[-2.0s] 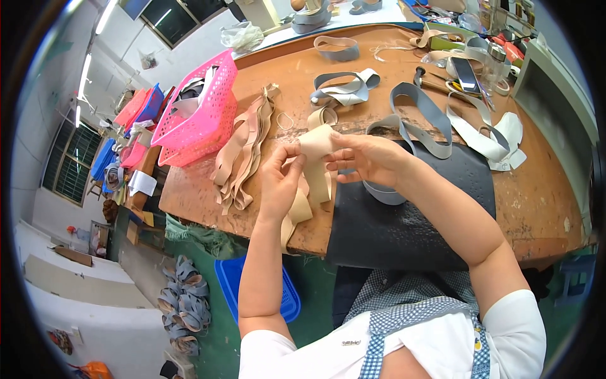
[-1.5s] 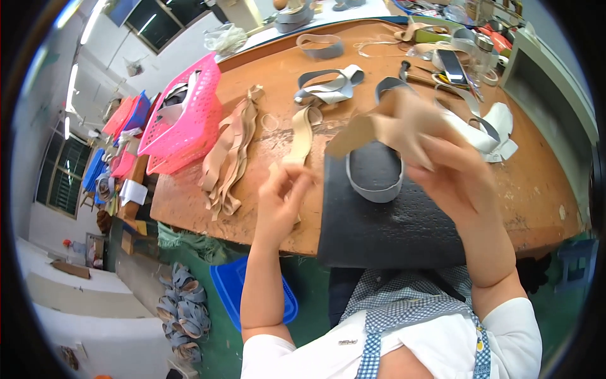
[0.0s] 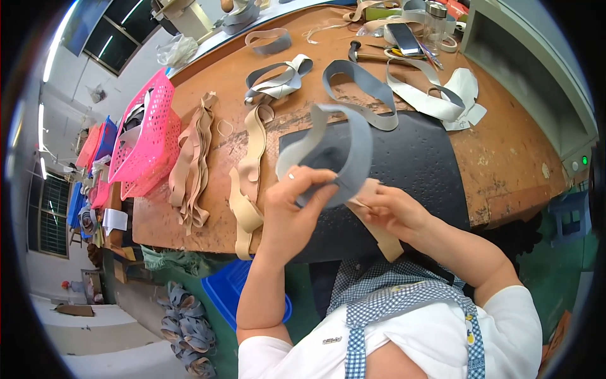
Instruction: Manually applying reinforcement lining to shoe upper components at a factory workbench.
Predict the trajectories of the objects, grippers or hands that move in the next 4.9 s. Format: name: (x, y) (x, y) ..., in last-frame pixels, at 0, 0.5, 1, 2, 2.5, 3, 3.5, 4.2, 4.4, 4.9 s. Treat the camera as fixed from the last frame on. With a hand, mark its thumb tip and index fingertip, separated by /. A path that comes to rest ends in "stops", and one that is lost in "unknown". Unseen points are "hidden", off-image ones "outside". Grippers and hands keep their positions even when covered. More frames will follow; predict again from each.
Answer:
beige lining strip: (371, 218) (331, 238) (333, 243) (333, 245) (347, 237) (358, 236) (360, 232) (315, 210) (313, 211) (300, 215)
gray shoe upper loop: (331, 156) (334, 174) (336, 183) (337, 184) (339, 183) (346, 188) (345, 187) (342, 197) (343, 201) (332, 212)
left hand: (331, 193)/(330, 180) (329, 212)/(319, 193) (329, 211)/(324, 192) (326, 213)/(323, 199) (319, 213)/(314, 209) (326, 228)/(329, 217) (332, 227)/(329, 218) (338, 225)/(336, 215) (337, 228)/(338, 217) (339, 217)/(343, 215)
right hand: (361, 196)/(354, 193) (347, 201)/(333, 194) (349, 202)/(336, 194) (345, 203)/(335, 195) (343, 204)/(348, 175) (346, 198)/(345, 184) (346, 193)/(345, 184) (347, 201)/(345, 185) (351, 189)/(347, 179) (342, 195)/(339, 188)

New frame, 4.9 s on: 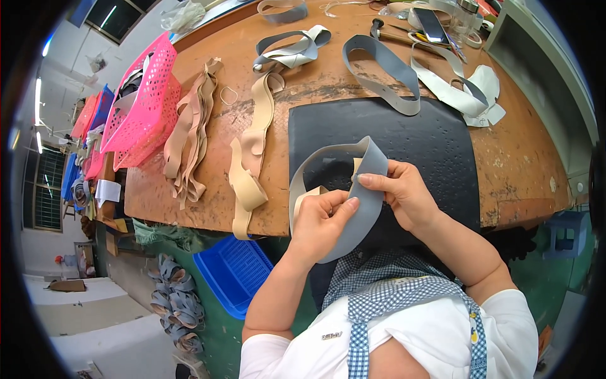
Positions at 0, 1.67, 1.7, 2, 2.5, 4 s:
beige lining strip: (312, 196) (364, 164) (360, 165) (349, 155) (353, 162) (406, 158)
gray shoe upper loop: (348, 196) (358, 158) (357, 158) (351, 157) (359, 158) (375, 171)
left hand: (356, 202)/(359, 200) (349, 185)/(350, 161) (353, 188)/(353, 163) (358, 182)/(353, 166) (353, 185)/(349, 176) (356, 186)/(354, 183)
right hand: (363, 179)/(358, 171) (376, 206)/(385, 197) (376, 205)/(385, 198) (373, 205)/(382, 199) (375, 204)/(387, 202) (377, 198)/(375, 198)

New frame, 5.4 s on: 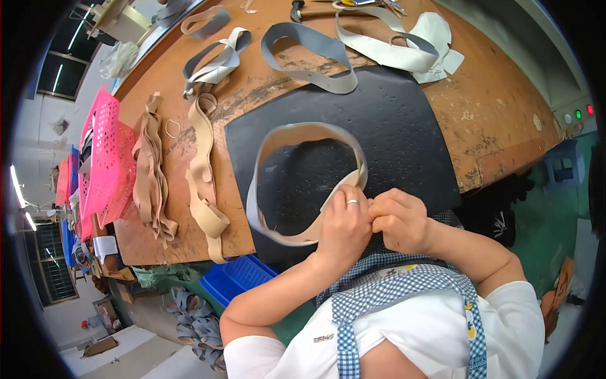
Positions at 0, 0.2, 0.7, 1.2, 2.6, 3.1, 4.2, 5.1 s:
beige lining strip: (305, 235) (297, 254) (315, 202) (335, 209) (346, 206) (353, 195) (374, 179) (314, 233)
gray shoe upper loop: (305, 182) (314, 202) (307, 205) (306, 208) (308, 205) (321, 206) (336, 195) (323, 190)
left hand: (362, 208)/(356, 188) (347, 211)/(344, 188) (320, 240)/(329, 216) (332, 225)/(330, 215) (337, 233)/(335, 207) (335, 237)/(335, 206) (346, 220)/(360, 184) (366, 208)/(378, 170)
right hand: (374, 220)/(376, 222) (365, 217)/(360, 214) (347, 214)/(344, 190) (354, 199)/(350, 192) (353, 190)/(354, 186) (367, 175)/(368, 172) (385, 165)/(389, 161) (379, 149)/(385, 130)

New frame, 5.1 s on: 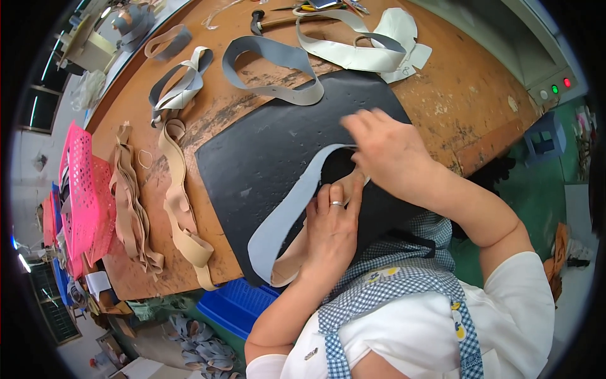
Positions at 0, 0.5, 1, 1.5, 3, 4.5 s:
beige lining strip: (298, 251) (291, 188) (294, 210) (296, 212) (367, 186) (356, 210)
gray shoe upper loop: (301, 207) (271, 170) (307, 170) (306, 174) (368, 154) (357, 176)
left hand: (348, 217)/(354, 178) (268, 213)/(259, 185) (324, 238)/(327, 218) (322, 238)/(326, 221) (354, 176)/(350, 188) (345, 233)/(342, 228)
right hand: (353, 157)/(357, 136) (334, 131)/(329, 117) (365, 209)/(351, 198) (368, 211)/(356, 198) (396, 195)/(394, 176) (367, 237)/(358, 199)

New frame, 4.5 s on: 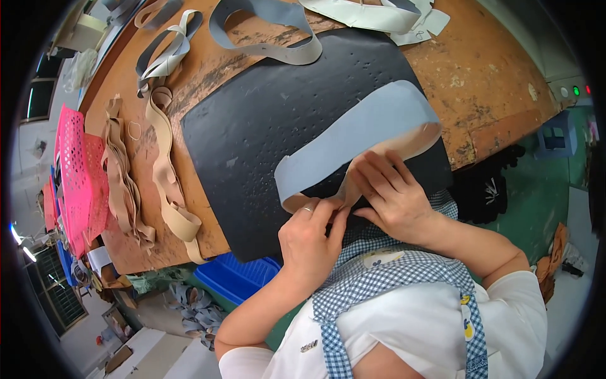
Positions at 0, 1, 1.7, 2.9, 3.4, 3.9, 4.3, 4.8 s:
beige lining strip: (352, 185) (321, 206) (389, 152) (323, 67) (282, 84) (282, 79) (227, 161) (281, 168)
gray shoe upper loop: (355, 147) (351, 163) (359, 140) (276, 91) (237, 127) (261, 96) (216, 111) (312, 148)
left hand: (339, 210)/(335, 205) (327, 214)/(320, 208) (314, 223)/(320, 211) (251, 141)/(260, 143) (158, 154)/(170, 146) (290, 154)/(276, 134) (293, 169)/(292, 149) (303, 199)/(309, 179)
right hand: (364, 215)/(355, 173) (361, 237)/(341, 199) (353, 241)/(333, 205) (269, 152)/(298, 157) (324, 147)/(312, 135) (283, 134)/(281, 131) (350, 134)/(348, 112) (338, 188)/(324, 173)

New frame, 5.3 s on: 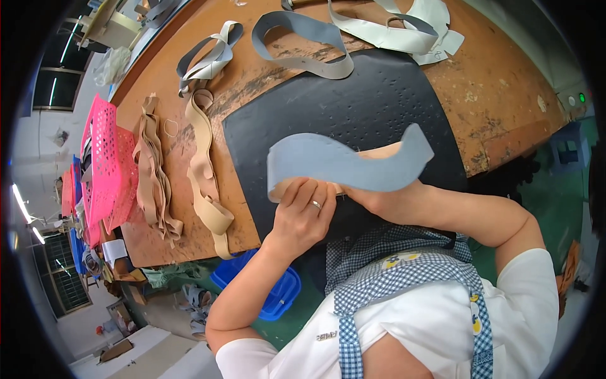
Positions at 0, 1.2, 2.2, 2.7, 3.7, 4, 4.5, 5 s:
beige lining strip: (374, 153) (347, 166) (318, 112) outside outside stops
gray shoe upper loop: (348, 169) (350, 202) (330, 157) outside outside stops
gray shoe upper loop with white backing: (383, 28) (383, 28) (383, 28) (383, 28) (374, 19) outside (353, 147) (318, 149)
left hand: (323, 204)/(330, 185) (324, 211)/(331, 195) (343, 229)/(333, 224) outside (408, 51)/(414, 24) (368, 4)/outside (288, 167)/(297, 150) (216, 189)/(237, 146)
right hand: (358, 189)/(352, 181) (362, 199)/(342, 182) (364, 210)/(355, 202) (397, 110)/(392, 106) (395, 122)/(392, 117) (412, 95)/(394, 94) (363, 135)/(354, 130) (382, 109)/(378, 137)

